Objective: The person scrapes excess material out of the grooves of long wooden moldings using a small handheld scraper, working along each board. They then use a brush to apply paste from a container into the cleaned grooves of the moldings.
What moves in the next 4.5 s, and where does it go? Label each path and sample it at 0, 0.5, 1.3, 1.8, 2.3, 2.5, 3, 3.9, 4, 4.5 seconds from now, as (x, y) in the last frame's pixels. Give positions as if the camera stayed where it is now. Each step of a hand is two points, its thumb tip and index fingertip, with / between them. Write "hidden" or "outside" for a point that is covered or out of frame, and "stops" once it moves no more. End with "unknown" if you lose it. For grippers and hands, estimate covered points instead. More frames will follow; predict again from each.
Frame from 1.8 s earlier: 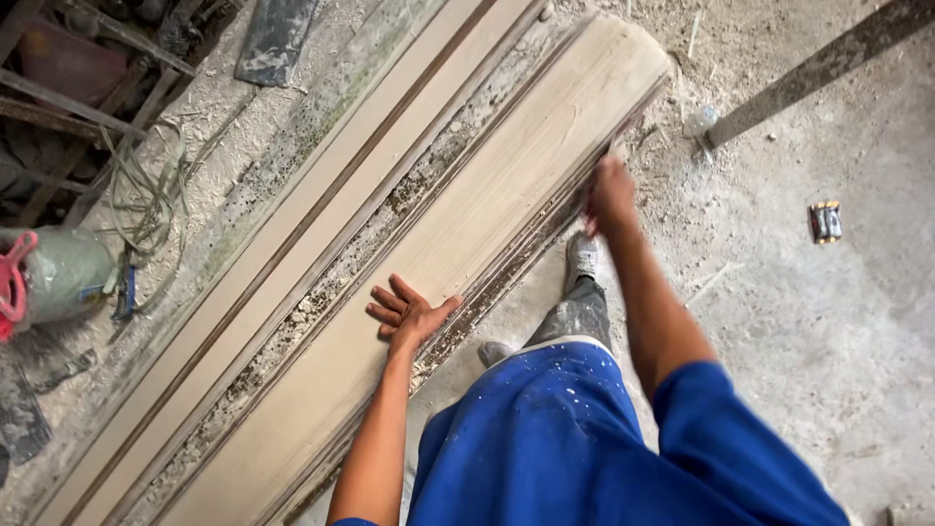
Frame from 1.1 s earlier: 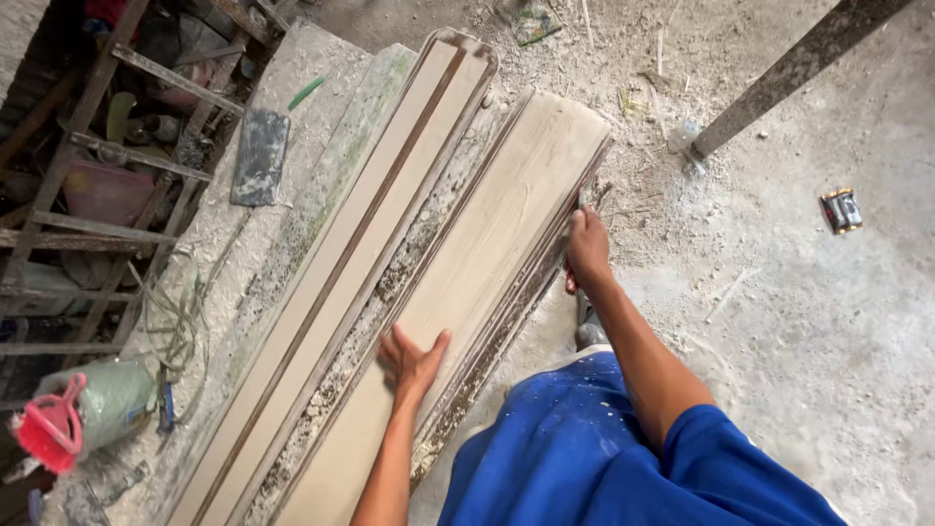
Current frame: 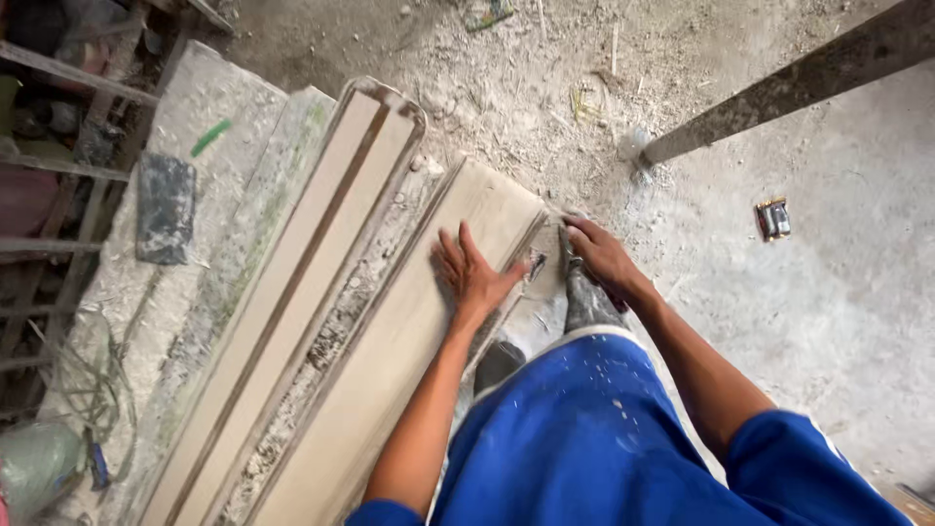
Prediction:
small metal scraper with red handle: (581, 251) (589, 163) (570, 146) (560, 133) (517, 95) (545, 114) (520, 94) (574, 127) (555, 131) (507, 108)
left hand: (527, 264)/(456, 218) (580, 165)/(495, 143) (579, 158)/(496, 130) (571, 171)/(495, 124) (565, 165)/(488, 116) (562, 166)/(485, 119) (554, 169)/(478, 121) (547, 173)/(481, 116) (545, 174)/(474, 122) (537, 167)/(464, 121)
right hand: (568, 225)/(563, 210) (583, 165)/(575, 162) (575, 144)/(564, 147) (552, 118)/(543, 125) (518, 91)/(510, 102) (526, 99)/(521, 113) (513, 83)/(511, 105) (574, 129)/(562, 138) (557, 120)/(543, 123) (499, 101)/(499, 110)

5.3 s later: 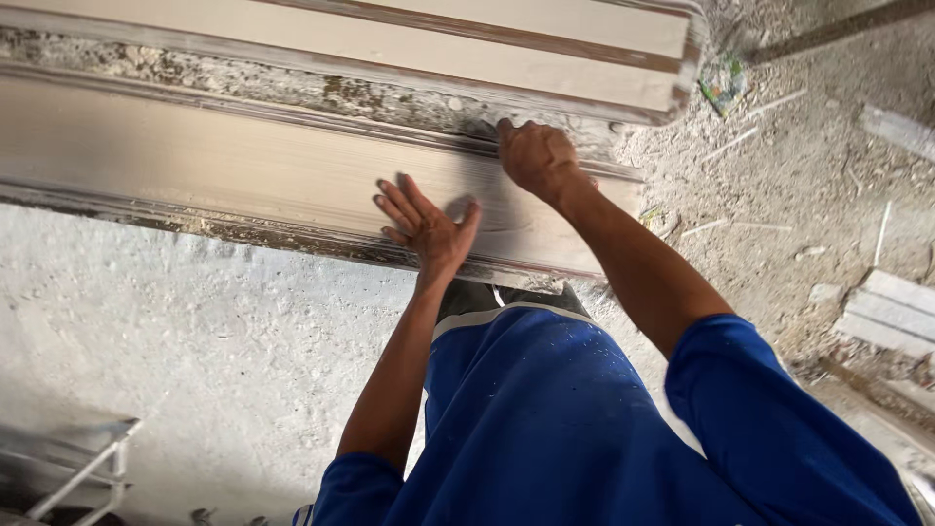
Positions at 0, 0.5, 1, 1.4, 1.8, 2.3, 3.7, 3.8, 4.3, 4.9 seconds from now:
small metal scraper with red handle: (504, 137) (715, 221) (515, 122) (688, 153) (486, 79) (757, 154) (494, 199) (531, 192) (537, 197) (468, 205)
left hand: (481, 206)/(406, 176) (475, 214)/(399, 161) (473, 199)/(390, 152) (470, 204)/(389, 157) (460, 205)/(383, 159) (454, 212)/(375, 165) (412, 215)/(406, 186) (410, 228)/(395, 192) (404, 267)/(385, 206) (405, 275)/(389, 202)
right hand: (513, 139)/(512, 118) (704, 192)/(732, 214) (536, 133)/(549, 130) (672, 157)/(674, 152) (503, 89)/(507, 76) (753, 190)/(721, 131) (497, 179)/(545, 179) (523, 184)/(565, 185) (507, 193)/(533, 184) (470, 198)/(503, 182)

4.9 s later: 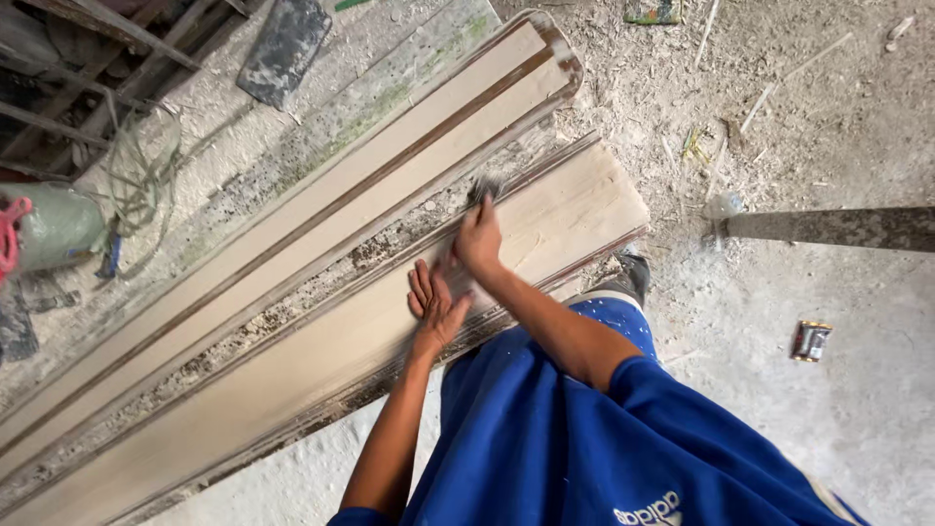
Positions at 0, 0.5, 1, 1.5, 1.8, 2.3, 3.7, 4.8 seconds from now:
small metal scraper with red handle: (481, 202) (551, 141) (553, 94) (508, 108) (410, 173) (454, 145) (457, 287) (358, 379)
left hand: (482, 287)/(436, 246) (467, 283)/(418, 247) (453, 268)/(406, 243) (444, 247)/(383, 272) (446, 251)/(379, 276) (441, 255)/(373, 286) (402, 309)/(380, 307) (361, 379)/(363, 365)
right hand: (477, 195)/(492, 167) (561, 158)/(549, 133) (586, 79)/(557, 88) (527, 97)/(508, 113) (419, 173)/(411, 167) (456, 161)/(454, 159) (441, 303)/(422, 294) (322, 379)/(343, 382)

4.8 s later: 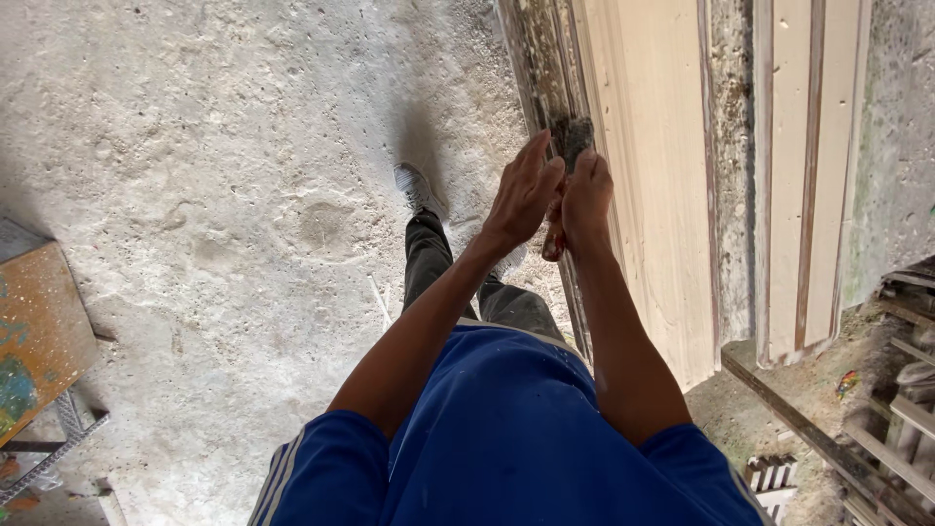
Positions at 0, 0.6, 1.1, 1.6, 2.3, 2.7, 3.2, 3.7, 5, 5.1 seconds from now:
small metal scraper with red handle: (570, 168) (532, 69) outside outside outside outside outside outside outside outside
left hand: (556, 156)/(543, 125) (462, 94)/(456, 70) outside outside outside outside outside outside outside outside
right hand: (589, 110)/(564, 133) outside/(530, 41) outside outside outside outside outside outside outside outside

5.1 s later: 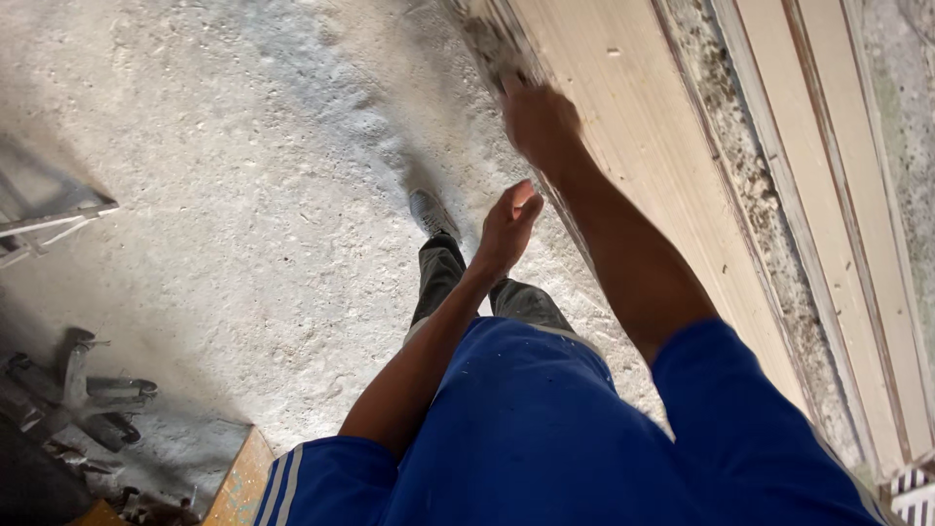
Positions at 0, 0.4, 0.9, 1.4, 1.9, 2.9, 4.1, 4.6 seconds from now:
small metal scraper with red handle: (511, 85) (581, 216) (524, 99) (665, 366) (561, 169) (511, 53) outside (470, 42)
left hand: (541, 195)/(529, 176) (527, 195)/(522, 179) (530, 207)/(525, 191) (548, 241)/(546, 235) (541, 212)/(537, 200) (554, 68)/(540, 46) (509, 53)/(496, 20) (482, 54)/(471, 51)
right hand: (491, 93)/(497, 58) (571, 212)/(577, 182) (506, 85)/(507, 83) (653, 357)/(653, 333) (548, 178)/(560, 141) (468, 18)/outside (454, 16)/outside (443, 47)/(466, 25)

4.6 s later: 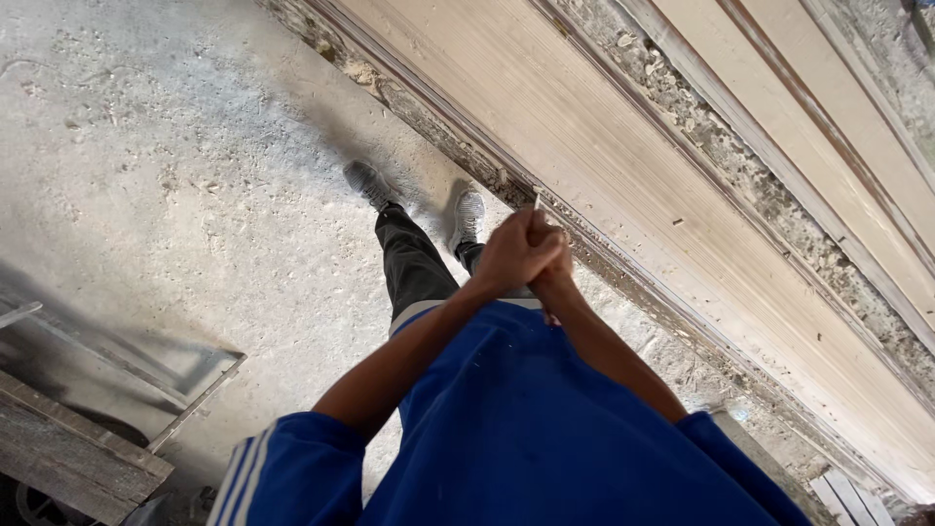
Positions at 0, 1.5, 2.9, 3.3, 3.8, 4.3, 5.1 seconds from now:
small metal scraper with red handle: (539, 226) (411, 104) (285, 3) outside (307, 31) (248, 20) outside
left hand: (557, 242)/(540, 230) (435, 92)/(425, 100) (347, 2)/outside outside (328, 50)/(318, 14) (268, 52)/(278, 28) outside
right hand: (518, 237)/(530, 210) (383, 120)/(395, 94) (268, 23)/outside outside (282, 52)/(296, 18) (241, 44)/(268, 34) outside

